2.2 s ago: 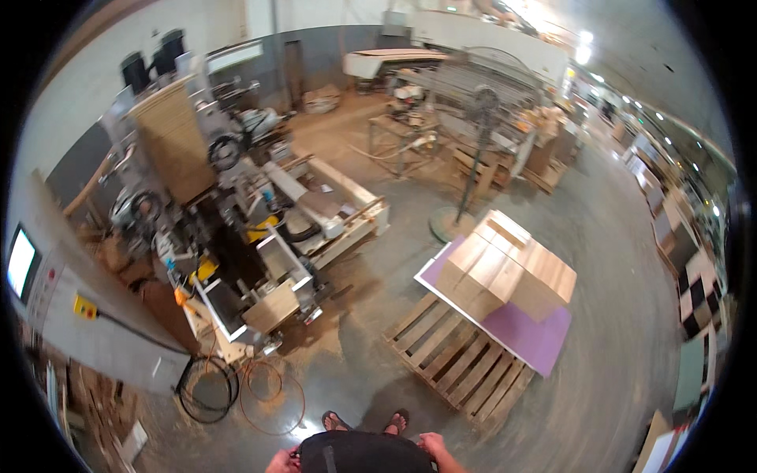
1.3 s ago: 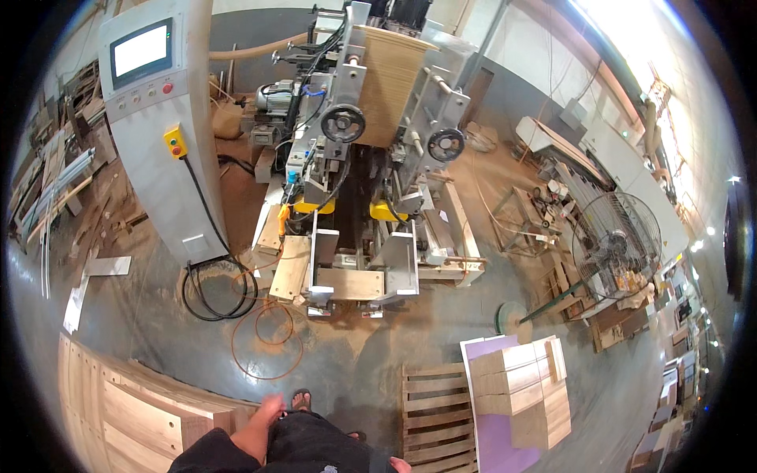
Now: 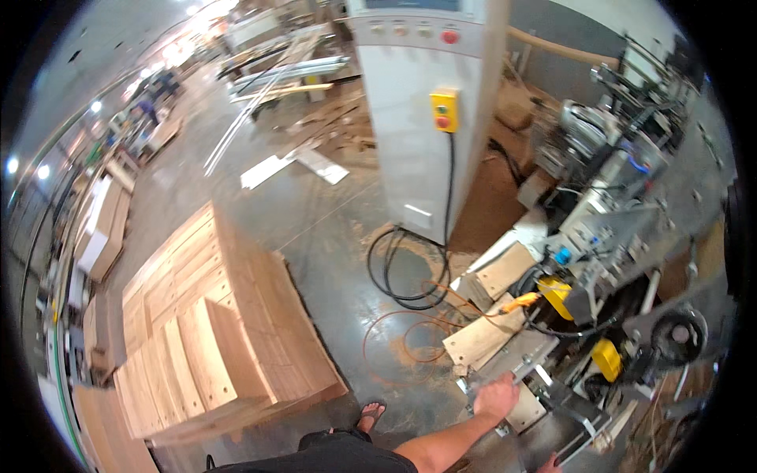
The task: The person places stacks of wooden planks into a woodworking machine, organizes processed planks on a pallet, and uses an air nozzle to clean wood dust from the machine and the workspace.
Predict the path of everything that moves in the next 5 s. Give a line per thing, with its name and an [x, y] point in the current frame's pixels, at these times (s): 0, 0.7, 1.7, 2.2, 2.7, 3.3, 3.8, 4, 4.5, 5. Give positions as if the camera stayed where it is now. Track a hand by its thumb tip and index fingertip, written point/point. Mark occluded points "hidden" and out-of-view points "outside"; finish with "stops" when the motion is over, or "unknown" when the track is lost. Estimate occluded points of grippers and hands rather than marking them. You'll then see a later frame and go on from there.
stack of drilled wooden planks: [524, 408] [524, 408] [524, 408] [524, 408] [524, 408] [524, 408] [524, 408] [524, 408] [517, 400] [536, 420]
left hand: [515, 386]/[507, 382] [509, 384]/[506, 375] [506, 380]/[505, 369] [501, 377]/[497, 370] [510, 370]/[485, 364] [511, 374]/[500, 364] [508, 375]/[498, 372] [508, 377]/[497, 369] [506, 378]/[496, 379] [480, 366]/[484, 372]
right hand: [552, 452]/[548, 463] [552, 451]/[548, 457] [551, 455]/[554, 457] [553, 454]/[556, 457] [549, 451]/[551, 455] [551, 455]/[554, 457] [498, 469]/[486, 469] [485, 428]/[473, 425] [523, 420]/[511, 406] [543, 451]/[543, 418]

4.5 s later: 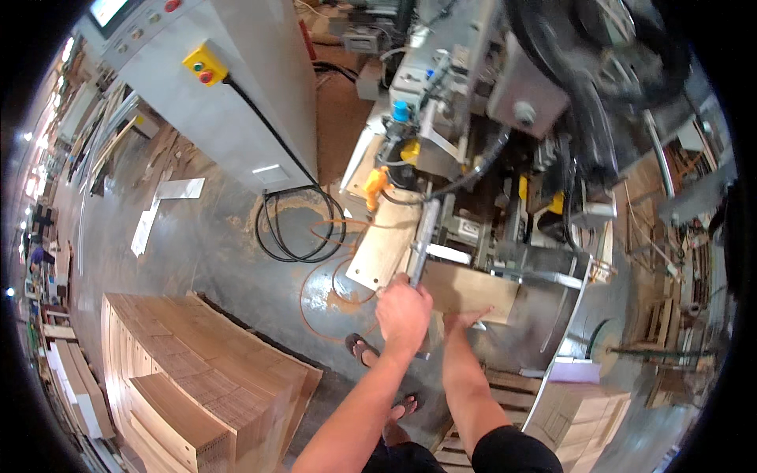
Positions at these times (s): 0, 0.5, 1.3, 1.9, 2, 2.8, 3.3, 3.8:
stack of drilled wooden planks: [468, 293] [486, 317] [441, 466] outside outside hidden hidden hidden
left hand: [418, 284]/[408, 290] [380, 285]/[395, 288] [336, 467]/[340, 467] outside outside unknown
right hand: [494, 308]/[474, 299] [531, 340]/[506, 302] [458, 388]/[419, 387] outside outside outside outside outside

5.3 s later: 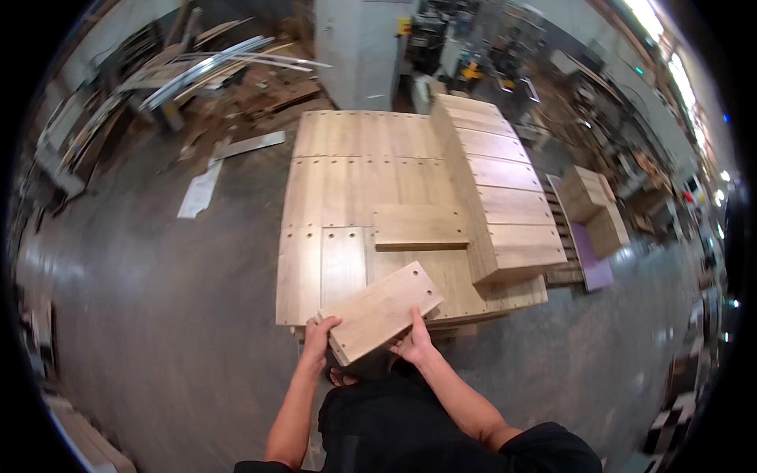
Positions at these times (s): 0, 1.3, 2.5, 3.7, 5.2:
stack of drilled wooden planks: [381, 313] [360, 291] [410, 270] stops
left hand: [337, 319]/[335, 314] [317, 290]/[313, 284] [371, 278]/[364, 265] [369, 302]/[358, 295] [362, 307]/[358, 298]
right hand: [414, 307]/[395, 316] [409, 292]/[413, 287] [457, 283]/[462, 284] [467, 294]/[473, 285] [462, 299]/[466, 295]

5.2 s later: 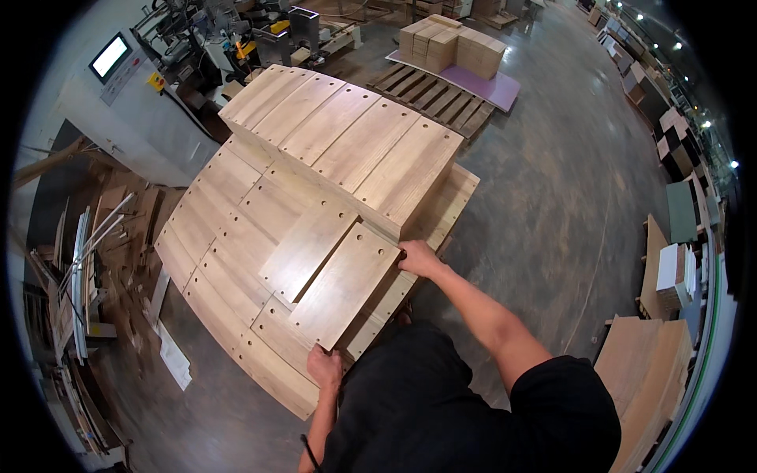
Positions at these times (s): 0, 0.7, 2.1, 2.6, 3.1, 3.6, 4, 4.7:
stack of drilled wooden planks: [344, 287] [340, 273] [354, 269] [350, 270] [341, 274] [338, 274] [344, 259] [344, 259]
left hand: [337, 352]/[328, 349] [307, 322]/[303, 316] [334, 252]/[330, 238] [336, 253]/[331, 236] [282, 308]/[286, 309] [289, 307]/[302, 300] [295, 330]/[286, 325] [484, 356]/[478, 349]
right hand: [402, 262]/[402, 253] [390, 264]/[398, 249] [359, 282]/[361, 279] [358, 282]/[360, 280] [454, 312]/[451, 308] [464, 376]/[466, 373] [467, 361]/[468, 358] [522, 378]/[521, 377]

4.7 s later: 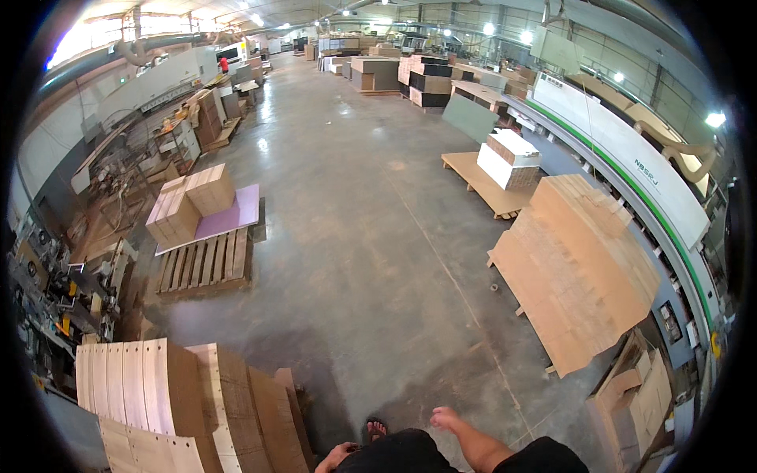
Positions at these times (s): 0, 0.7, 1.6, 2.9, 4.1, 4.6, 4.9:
left hand: [360, 448]/[356, 443] [344, 395]/[349, 392] [281, 296]/[283, 294] [203, 294]/[205, 300] [178, 214]/[178, 225] [184, 212]/[184, 223] [179, 216]/[180, 228]
right hand: [432, 418]/[432, 417] [386, 362]/[388, 363] [333, 287]/[335, 291] [260, 230]/[263, 234] [190, 198]/[195, 202] stops

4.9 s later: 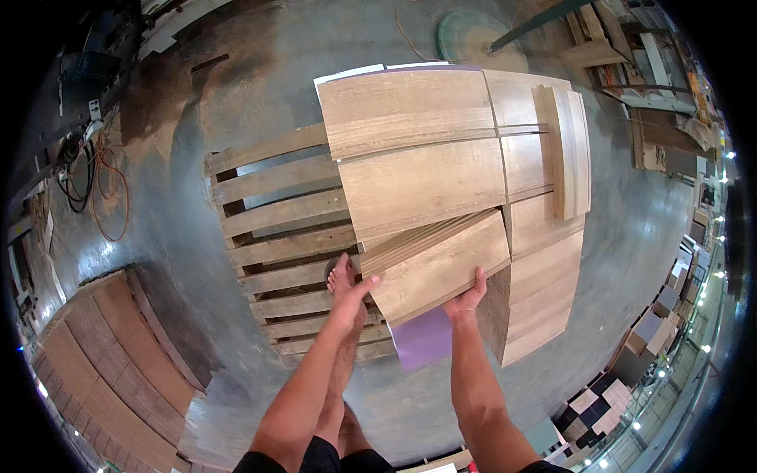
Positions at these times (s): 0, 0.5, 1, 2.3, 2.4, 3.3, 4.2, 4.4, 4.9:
stack of plain wooden planks: [435, 264] [425, 309] outside hidden hidden hidden hidden hidden hidden
left hand: [378, 278]/[351, 256] [382, 334]/[361, 293] outside/[334, 471] unknown
right hand: [482, 270]/[466, 256] [473, 313]/[458, 292] outside/[429, 447] unknown

